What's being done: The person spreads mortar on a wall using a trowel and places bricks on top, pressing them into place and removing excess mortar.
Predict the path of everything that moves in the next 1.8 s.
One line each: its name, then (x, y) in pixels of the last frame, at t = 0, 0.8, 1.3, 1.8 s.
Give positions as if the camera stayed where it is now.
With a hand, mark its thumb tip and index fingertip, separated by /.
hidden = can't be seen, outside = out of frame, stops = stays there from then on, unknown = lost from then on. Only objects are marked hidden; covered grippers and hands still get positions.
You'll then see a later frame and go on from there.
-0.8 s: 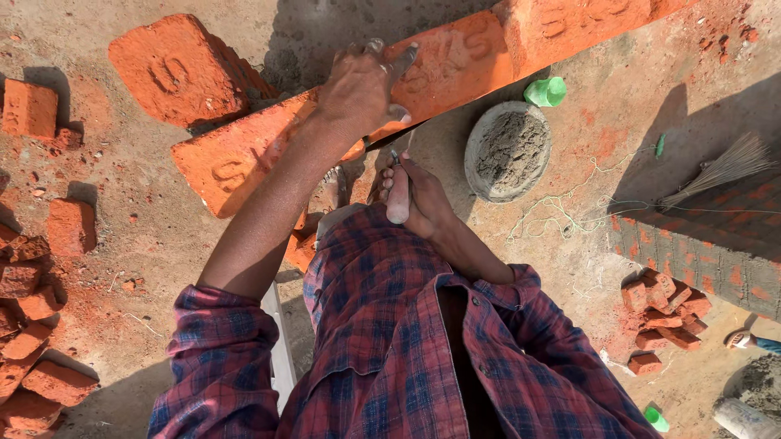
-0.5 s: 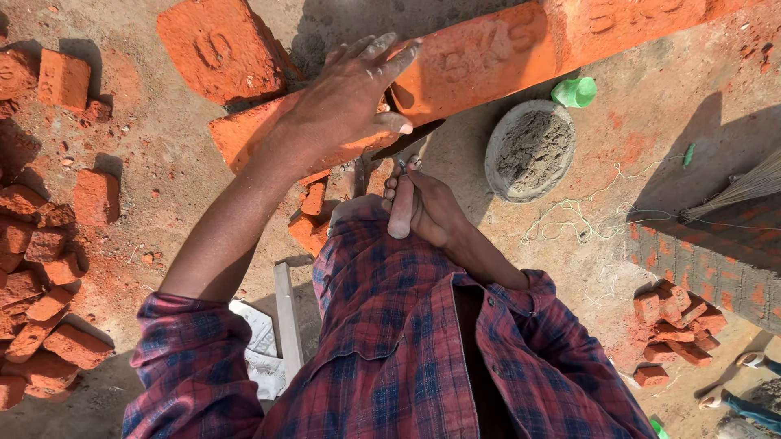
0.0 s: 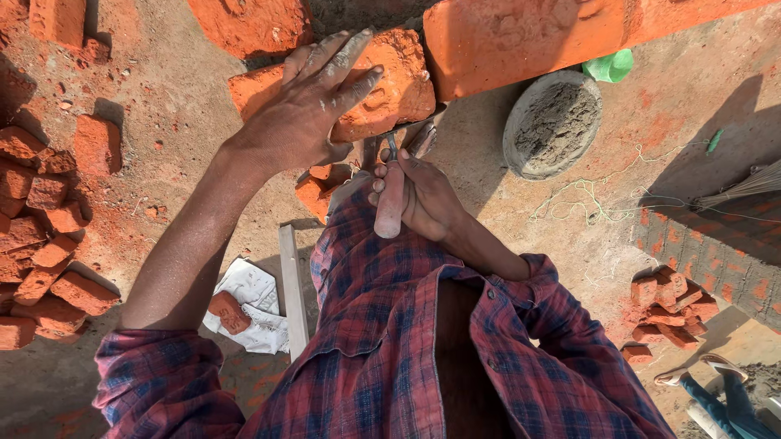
steel trowel with wooden handle: (393, 152) (508, 200) (398, 93) (473, 107)
left hand: (346, 154)/(377, 75) (366, 156)/(359, 66) (358, 147)/(317, 43) (359, 150)/(322, 51)
right hand: (407, 150)/(389, 163) (515, 204)/(490, 203) (421, 119)/(405, 101) (483, 135)/(462, 118)

